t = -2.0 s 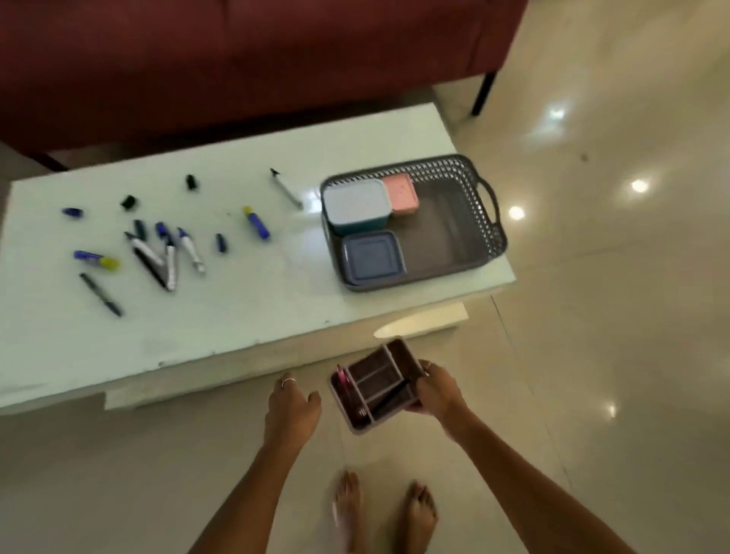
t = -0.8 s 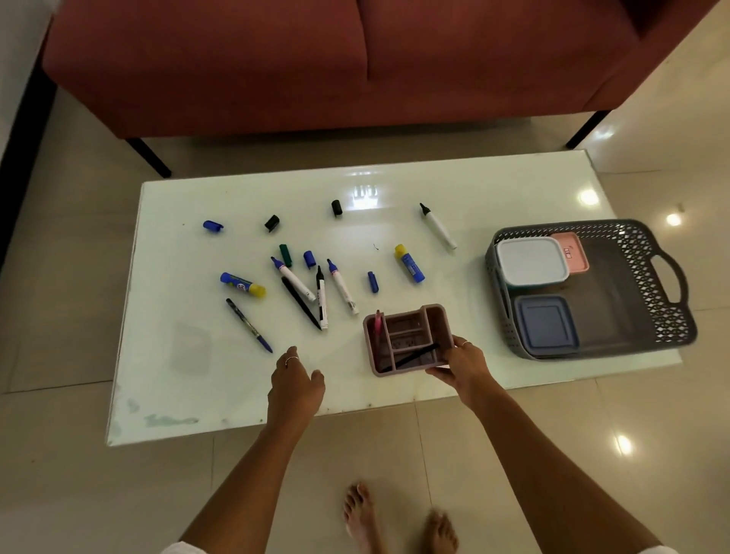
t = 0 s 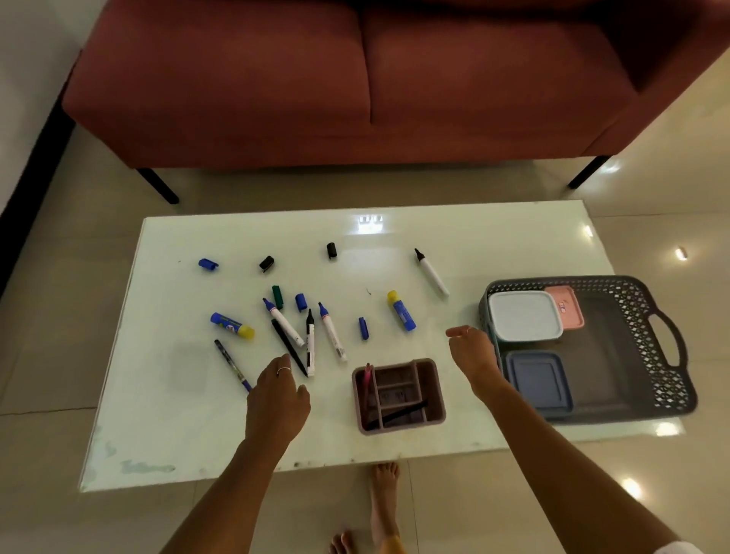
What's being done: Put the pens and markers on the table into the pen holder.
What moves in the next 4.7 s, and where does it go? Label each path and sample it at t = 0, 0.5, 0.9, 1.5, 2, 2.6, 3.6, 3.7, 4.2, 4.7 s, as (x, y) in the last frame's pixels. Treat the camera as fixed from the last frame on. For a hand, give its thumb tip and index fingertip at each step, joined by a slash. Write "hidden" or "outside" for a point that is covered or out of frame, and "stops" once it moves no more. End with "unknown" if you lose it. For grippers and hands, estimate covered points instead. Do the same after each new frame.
white marker with black tip: (431, 273) (425, 267) (414, 275) (403, 268) (389, 286) (390, 298) (391, 345) (387, 351) (382, 348) (382, 347)
black marker cap: (332, 250) (332, 250) (332, 250) (362, 259) (372, 265) (376, 285) (402, 326) (401, 336) (395, 333) (400, 322)
left hand: (300, 381)/(282, 352) (319, 300)/(315, 285) (329, 250)/(317, 244) (364, 254)/(365, 255) (372, 257)/(372, 252) (372, 270)/(373, 272) (339, 317)/(340, 317) (337, 319)/(339, 320) (313, 328)/(317, 329) (302, 332)/(310, 331)
right hand: (461, 346)/(446, 333) (432, 279)/(440, 267) (422, 282)/(421, 271) (407, 274)/(407, 267) (388, 286)/(389, 286) (390, 294)/(393, 289) (389, 337)/(390, 332) (387, 343)/(386, 338) (397, 311)/(397, 323) (399, 323)/(387, 316)

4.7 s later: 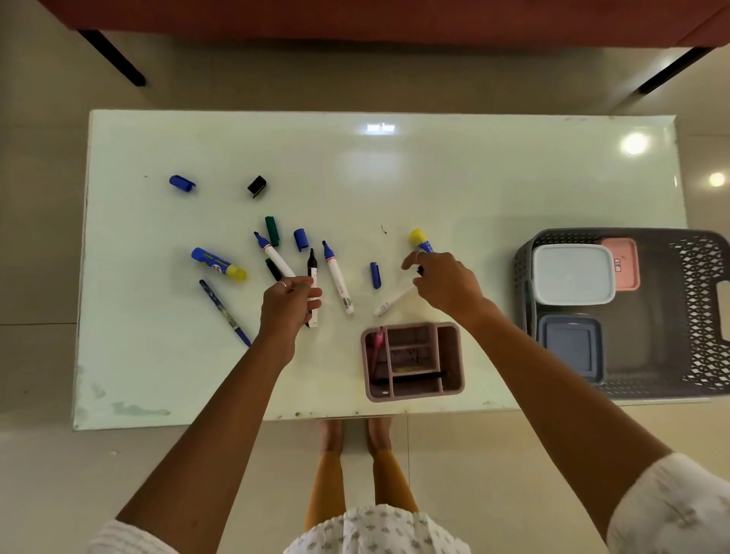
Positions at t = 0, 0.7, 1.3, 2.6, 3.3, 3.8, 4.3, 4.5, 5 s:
white marker with black tip: (396, 298) (425, 312) (400, 338) hidden hidden hidden (410, 331) stops
black marker cap: (421, 272) hidden hidden (434, 324) stops
white marker with blue tip: (338, 278) (338, 278) (338, 278) (331, 262) (335, 253) (335, 275) (336, 287) (332, 296) (360, 325)
blue marker cap: (301, 239) (301, 239) (301, 239) (301, 239) (305, 228) (314, 239) (323, 266) (320, 274) (359, 294)
left hand: (303, 281)/(312, 278) (301, 285)/(310, 279) (313, 301)/(321, 297) (267, 281)/(273, 274) (310, 225)/(304, 230) (312, 232)/(321, 232) (308, 253)/(325, 247) (307, 258)/(321, 253) (357, 268)/(372, 258)
right hand: (420, 275)/(406, 264) (448, 317)/(446, 301) (414, 359)/(401, 324) (337, 278)/(343, 262) (335, 271)/(339, 265) (336, 289)/(340, 276) (327, 293)/(341, 279) (319, 298)/(331, 283) (345, 324)/(349, 332)

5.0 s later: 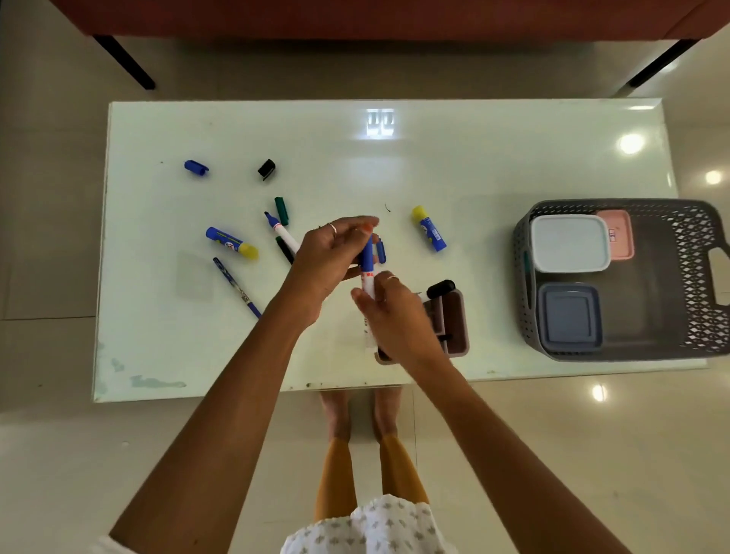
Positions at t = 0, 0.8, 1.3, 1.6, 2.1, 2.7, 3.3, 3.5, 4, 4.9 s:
white marker with blue tip: (368, 288) (425, 306) stops
blue marker cap: (367, 255) (446, 302) stops
black and white marker: (318, 257) (318, 257) (318, 257) (318, 257) (315, 245) (331, 262) (388, 252) (366, 254) (307, 259) (319, 229)
left hand: (366, 226)/(379, 218) (333, 261)/(339, 260) (294, 265)/(304, 262) (256, 272)/(268, 267) (225, 246)/(237, 242) (256, 214)/(265, 212) (357, 242)/(359, 244) (327, 244)/(331, 245) (250, 271)/(257, 269) (270, 163)/(265, 147)
right hand: (354, 283)/(358, 292) (461, 292)/(456, 288) (434, 249)/(427, 250) (342, 251)/(339, 254) (313, 271)/(328, 246) (322, 278)/(341, 260) (377, 260)/(396, 246) (364, 262)/(367, 250) (322, 267)/(299, 258) (338, 239)/(312, 235)

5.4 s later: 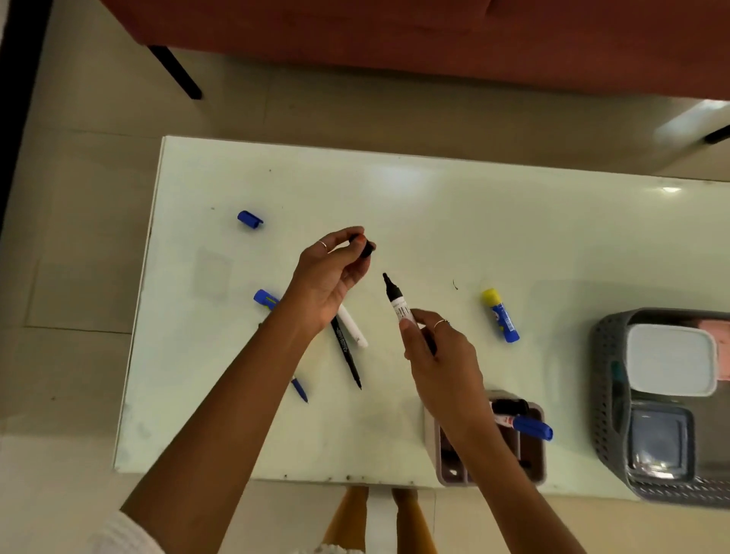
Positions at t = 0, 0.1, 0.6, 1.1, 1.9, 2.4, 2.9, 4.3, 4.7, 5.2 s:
black and white marker: (404, 313) (409, 319) (457, 368) (497, 408) (614, 492) (547, 443) (538, 443) hidden hidden hidden
black marker cap: (364, 246) (374, 251) (429, 320) (477, 374) (651, 461) (560, 415) (555, 412) stops
thin blue pen: (298, 387) (298, 387) (298, 387) (298, 387) (298, 387) (298, 387) (298, 387) (279, 375) (480, 305) (539, 301)
left hand: (364, 241)/(368, 232) (371, 247)/(379, 235) (425, 305)/(439, 291) (468, 351)/(493, 354) (442, 402)/(459, 394) (401, 421)/(414, 411) (352, 431)/(367, 422) (229, 416)/(243, 406) (401, 364)/(393, 352) (457, 323)/(434, 324)
right hand: (406, 316)/(400, 306) (410, 324)/(403, 312) (452, 361)/(441, 354) (496, 409)/(488, 401) (612, 469)/(598, 458) (556, 420)/(548, 404) (590, 406)/(578, 396) (293, 389)/(299, 386) (459, 320)/(459, 318) (513, 308)/(508, 307)

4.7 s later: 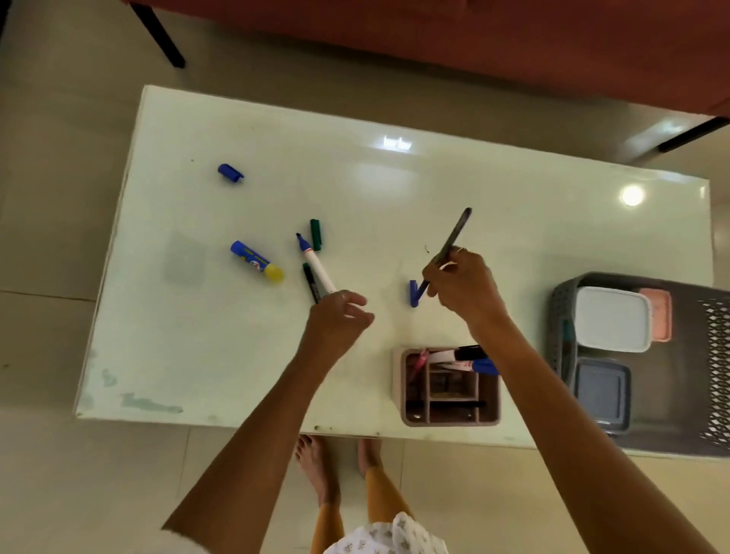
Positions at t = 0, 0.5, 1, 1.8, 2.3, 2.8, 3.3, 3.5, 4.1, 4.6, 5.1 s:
thin blue pen: (446, 251) (496, 254) (522, 263) (498, 297) (507, 332) (516, 418) (496, 394) (487, 388) stops
slim blue pen cap: (413, 292) (414, 287) (423, 282) (424, 306) (446, 372) (476, 371) (501, 371) (510, 370) stops
left hand: (371, 313)/(365, 304) (426, 283)/(405, 285) (428, 287)/(429, 278) (433, 312)/(439, 304) (473, 349)/(463, 368) (379, 324)/(388, 332) (371, 327)/(381, 332) (350, 329)/(362, 335) (278, 319)/(291, 317) (242, 238)/(254, 238) (235, 164)/(216, 159)
right hand: (427, 270)/(427, 269) (477, 264)/(473, 263) (506, 259)/(494, 261) (471, 292)/(457, 306) (490, 331)/(471, 357) (547, 437)/(530, 450) (520, 391)/(516, 386) (534, 371)/(533, 362) (365, 303)/(364, 300) (315, 278)/(320, 258) (320, 274)/(321, 256)

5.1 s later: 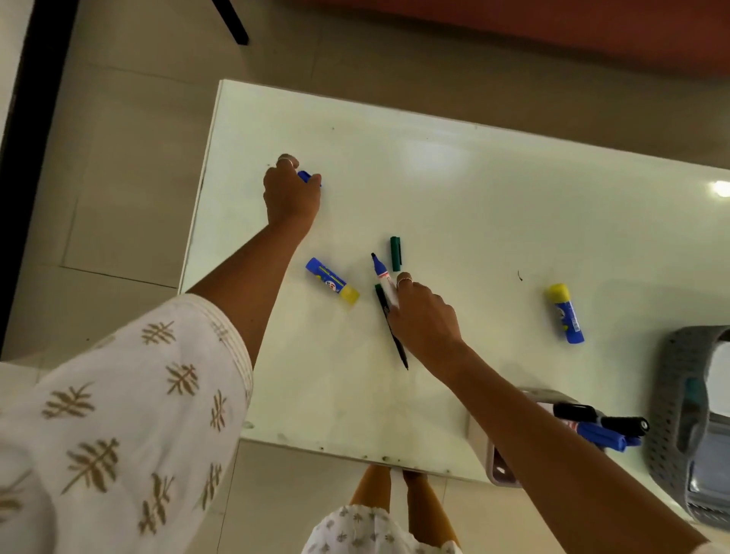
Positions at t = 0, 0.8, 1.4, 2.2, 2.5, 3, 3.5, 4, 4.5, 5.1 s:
white marker with blue tip: (386, 282) (429, 318) (528, 412) (565, 497) (550, 532) outside (514, 477) hidden hidden hidden
blue marker cap: (305, 177) (403, 252) (498, 352) (542, 454) (535, 492) (616, 546) (522, 451) (501, 415) (511, 417) (522, 419)
left hand: (314, 173)/(293, 164) (398, 239)/(405, 233) (507, 336)/(519, 327) (551, 441)/(565, 439) (554, 479)/(560, 477) (447, 482)/(461, 476) (411, 498)/(426, 493) (419, 475)/(434, 470) (395, 429)/(410, 432) (341, 330)/(354, 330)
right hand: (401, 301)/(400, 278) (427, 340)/(434, 320) (525, 432)/(528, 417) (568, 515)/(554, 486) (550, 547)/(529, 513) outside (513, 471)/(512, 472) (490, 436)/(508, 435) (523, 398)/(516, 392) (395, 332)/(410, 326)

